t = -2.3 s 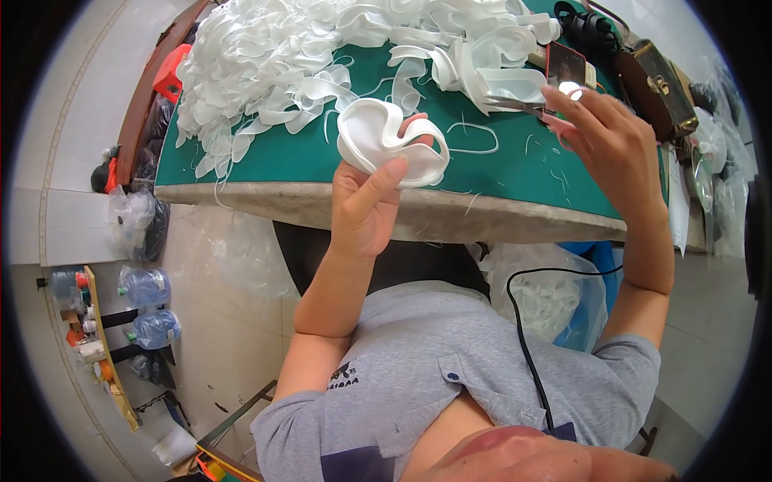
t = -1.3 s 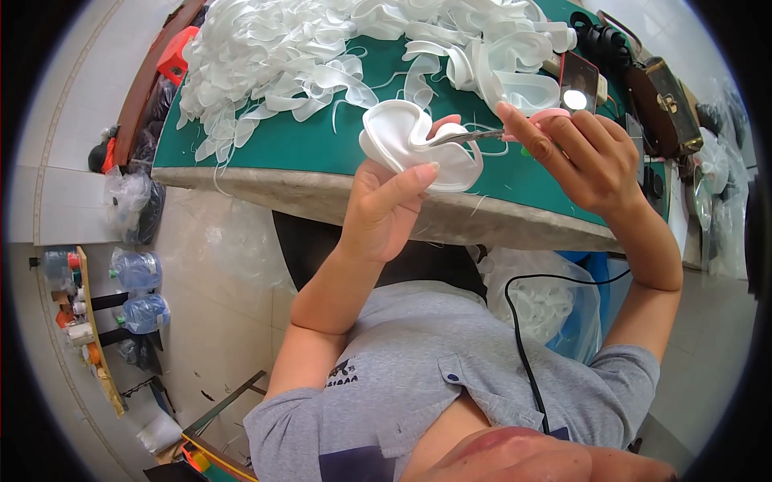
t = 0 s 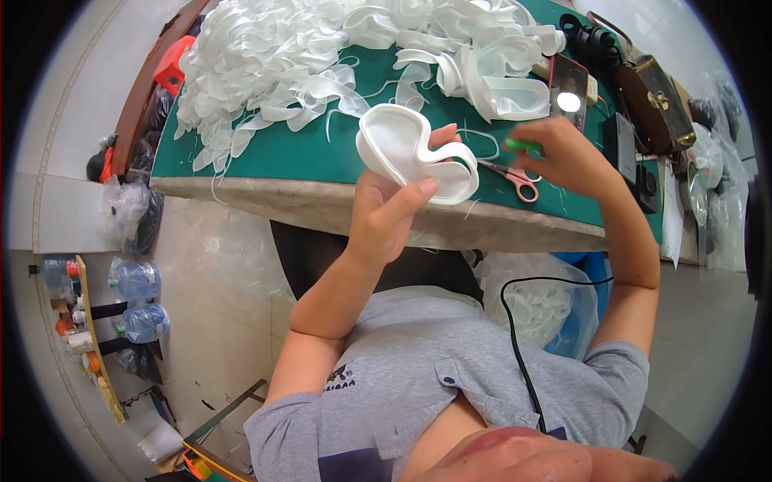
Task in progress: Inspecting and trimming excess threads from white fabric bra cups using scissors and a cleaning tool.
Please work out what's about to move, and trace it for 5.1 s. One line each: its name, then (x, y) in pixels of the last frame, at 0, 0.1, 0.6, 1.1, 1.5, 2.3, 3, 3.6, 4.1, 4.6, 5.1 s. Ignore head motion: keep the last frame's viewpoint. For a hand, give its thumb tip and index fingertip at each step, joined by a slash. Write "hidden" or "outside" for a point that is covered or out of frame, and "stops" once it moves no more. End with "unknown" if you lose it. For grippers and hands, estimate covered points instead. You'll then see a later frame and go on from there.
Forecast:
white fabric cup piece with rim: (413, 154) (419, 154) (397, 136) (410, 143) (411, 143) (418, 135) (412, 161) (416, 157) (418, 156) (423, 173) (424, 177)
pink-handled scissors: (511, 176) (511, 176) (511, 176) (511, 176) (511, 176) (511, 176) (511, 176) (511, 176) (511, 176) (511, 176) (534, 140)
green-handled pick tool: (521, 146) (489, 130) (444, 129) (453, 102) (459, 99) (467, 111) (444, 125) (453, 133) (473, 109) (533, 159) (566, 146)
left hand: (434, 183)/(427, 122) (422, 169)/(424, 131) (398, 148)/(398, 123) (389, 177)/(404, 142) (414, 176)/(415, 149) (373, 137)/(364, 128) (419, 149)/(418, 143) (425, 168)/(413, 142) (410, 162)/(416, 145) (418, 171)/(417, 142) (426, 180)/(422, 145)
right hand: (531, 177)/(527, 158) (472, 160)/(470, 135) (425, 147)/(425, 134) (441, 122)/(438, 123) (443, 121)/(433, 121) (461, 119)/(460, 150) (437, 131)/(438, 154) (441, 151)/(440, 162) (455, 132)/(458, 122) (538, 188)/(531, 158) (540, 153)/(554, 156)

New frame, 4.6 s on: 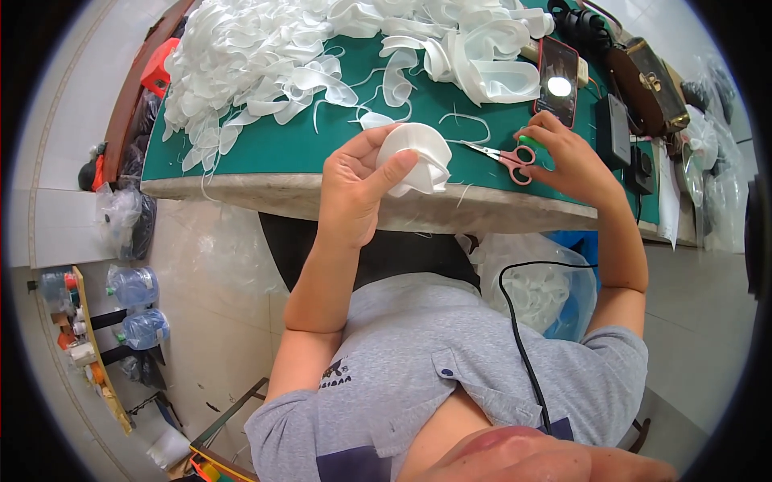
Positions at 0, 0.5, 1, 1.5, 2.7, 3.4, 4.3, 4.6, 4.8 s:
white fabric cup piece with rim: (416, 157) (417, 161) (416, 167) hidden hidden (429, 175) (433, 185) stops
pink-handled scissors: (503, 158) (529, 119) (469, 130) (467, 140) (478, 145) (482, 149) (484, 155) stops
green-handled pick tool: (528, 142) (561, 128) (520, 133) (517, 143) (525, 148) (527, 151) (524, 157) stops
right hand: (534, 171)/(525, 141) (535, 135)/(549, 138) (504, 153)/(493, 115) (502, 158)/(481, 132) (506, 164)/(483, 134) (508, 164)/(486, 138) (505, 169)/(486, 142) (509, 170)/(489, 145) (510, 171)/(491, 147)

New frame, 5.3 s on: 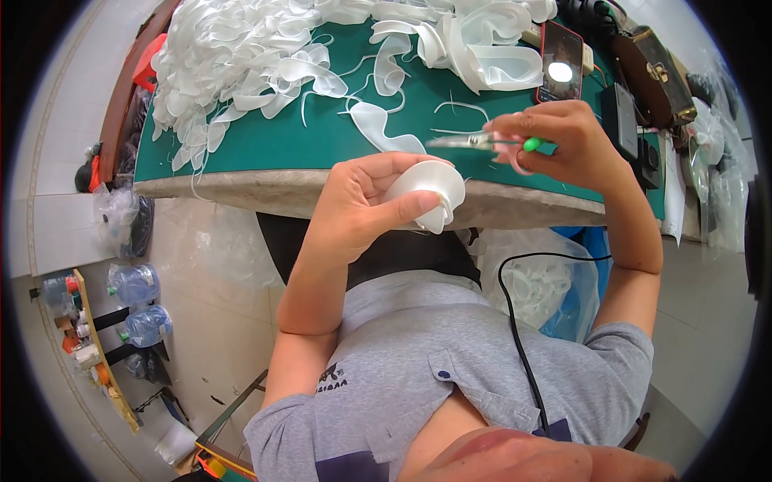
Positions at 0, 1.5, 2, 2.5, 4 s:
white fabric cup piece with rim: (428, 190) (428, 163) (427, 174) (430, 181) (425, 182)
pink-handled scissors: (490, 142) hidden (467, 115) stops
green-handled pick tool: (534, 145) (504, 121) (446, 186) (468, 182) (450, 191)
left hand: (438, 199)/(437, 164) (394, 133)/(429, 129) (397, 142)/(433, 138) (399, 143)/(439, 146) (398, 145)/(429, 145)
right hand: (517, 152)/(493, 128) (467, 135)/(464, 121) (463, 173)/(430, 144) (468, 160)/(451, 135) (466, 176)/(429, 146)

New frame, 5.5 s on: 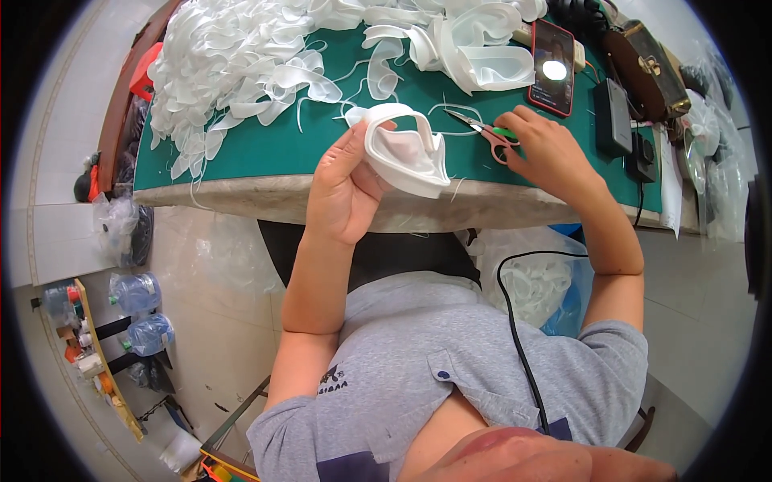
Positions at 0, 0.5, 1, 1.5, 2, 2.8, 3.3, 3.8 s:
white fabric cup piece with rim: (405, 151) (409, 194) (382, 209) (387, 205) (388, 196) (390, 153) (386, 172) (381, 205)
pink-handled scissors: (489, 133) (480, 111) (456, 151) (456, 153) (458, 137) (403, 130) (431, 139) (450, 143)
green-handled pick tool: (503, 133) (519, 124) (499, 160) (496, 165) (501, 149) (435, 126) (474, 151) (487, 145)
left hand: (350, 128)/(380, 116) (377, 154)/(396, 135) (380, 169)/(413, 166) (390, 147)/(422, 154) (379, 142)/(401, 136) (354, 131)/(373, 126) (356, 135)/(368, 131) (385, 161)/(406, 164)
right hand: (512, 149)/(506, 128) (511, 120)/(494, 85) (500, 141)/(463, 115) (501, 150)/(462, 120) (487, 143)/(465, 112) (405, 144)/(408, 120) (465, 146)/(435, 110) (495, 132)/(456, 106)

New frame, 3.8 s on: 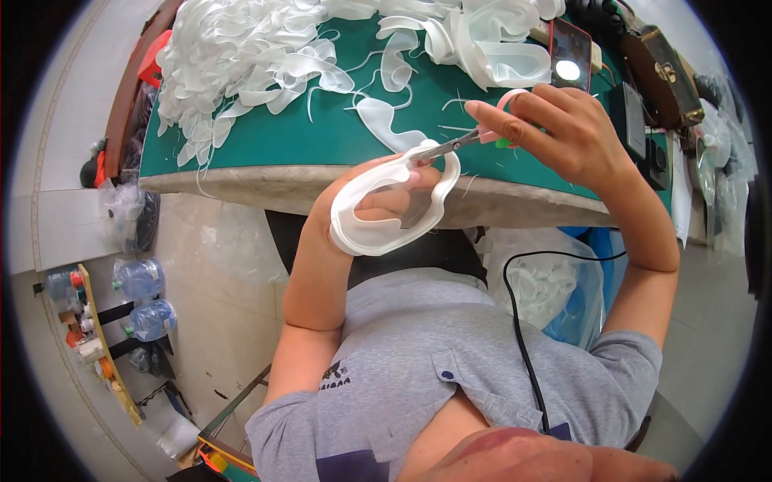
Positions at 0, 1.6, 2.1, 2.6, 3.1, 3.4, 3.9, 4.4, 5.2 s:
white fabric cup piece with rim: (392, 199) (403, 211) (400, 208) (401, 208) (398, 208) (398, 206) (402, 204) (401, 205) (401, 194)
pink-handled scissors: (466, 139) (475, 152) (465, 156) (467, 158) (467, 156) (463, 159) (469, 156) (471, 156) (504, 109)
green-handled pick tool: (503, 143) (510, 155) (499, 160) (504, 159) (503, 161) (498, 163) (504, 162) (504, 162) (534, 117)
left hand: (399, 154)/(420, 159) (404, 173)/(440, 167) (406, 167)/(443, 158) (406, 145)/(433, 143) (407, 159)/(438, 157) (413, 153)/(446, 152) (413, 139)/(436, 150) (417, 147)/(443, 158) (404, 126)/(421, 134)
right hand: (512, 131)/(474, 102) (513, 147)/(482, 112) (501, 152)/(471, 114) (501, 149)/(476, 116) (500, 150)/(474, 116) (493, 153)/(467, 118) (501, 149)/(475, 116) (502, 147)/(476, 115) (491, 141)/(478, 104)

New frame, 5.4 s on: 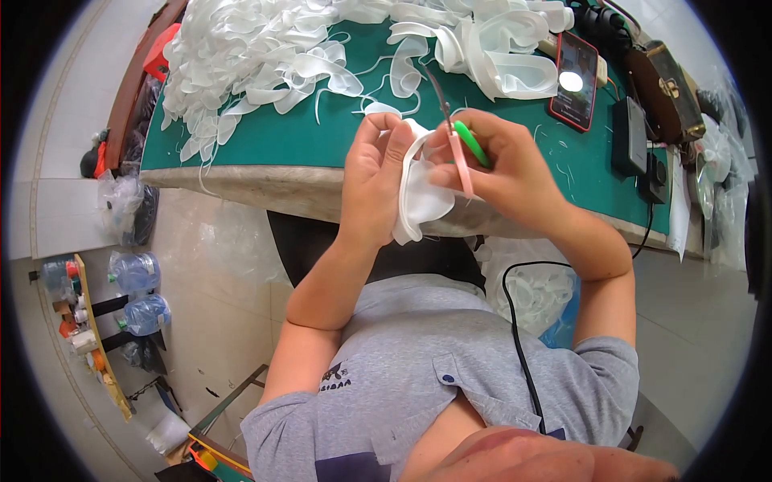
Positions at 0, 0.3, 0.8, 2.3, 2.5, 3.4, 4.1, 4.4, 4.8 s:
white fabric cup piece with rim: (420, 183) (391, 171) (334, 164) (396, 222) (397, 230) (399, 223) (401, 213) (401, 211) (382, 201)
pink-handled scissors: (452, 130) (476, 204) (600, 165) (386, 186) (386, 177) (386, 198) (431, 102) (454, 69) (490, 98)
green-handled pick tool: (470, 142) (481, 178) (599, 144) (411, 164) (410, 156) (407, 171) (443, 86) (468, 62) (516, 90)
white fabric offcut: hidden hidden hidden hidden hidden hidden (395, 76) (444, 162) (444, 162)
left hand: (399, 122)/(406, 127) (351, 112)/(361, 114) (311, 107)/(322, 115) (406, 164)/(435, 175) (406, 158)/(434, 166) (413, 158)/(440, 177) (417, 171)/(423, 171) (418, 163)/(416, 168) (395, 151)/(392, 162)
right hand: (439, 176)/(442, 148) (439, 221)/(448, 185) (590, 194)/(580, 171) (429, 162)/(391, 159) (420, 167)/(390, 155) (419, 172)/(387, 165) (414, 130)/(414, 104) (444, 111)/(447, 88) (496, 104)/(488, 84)

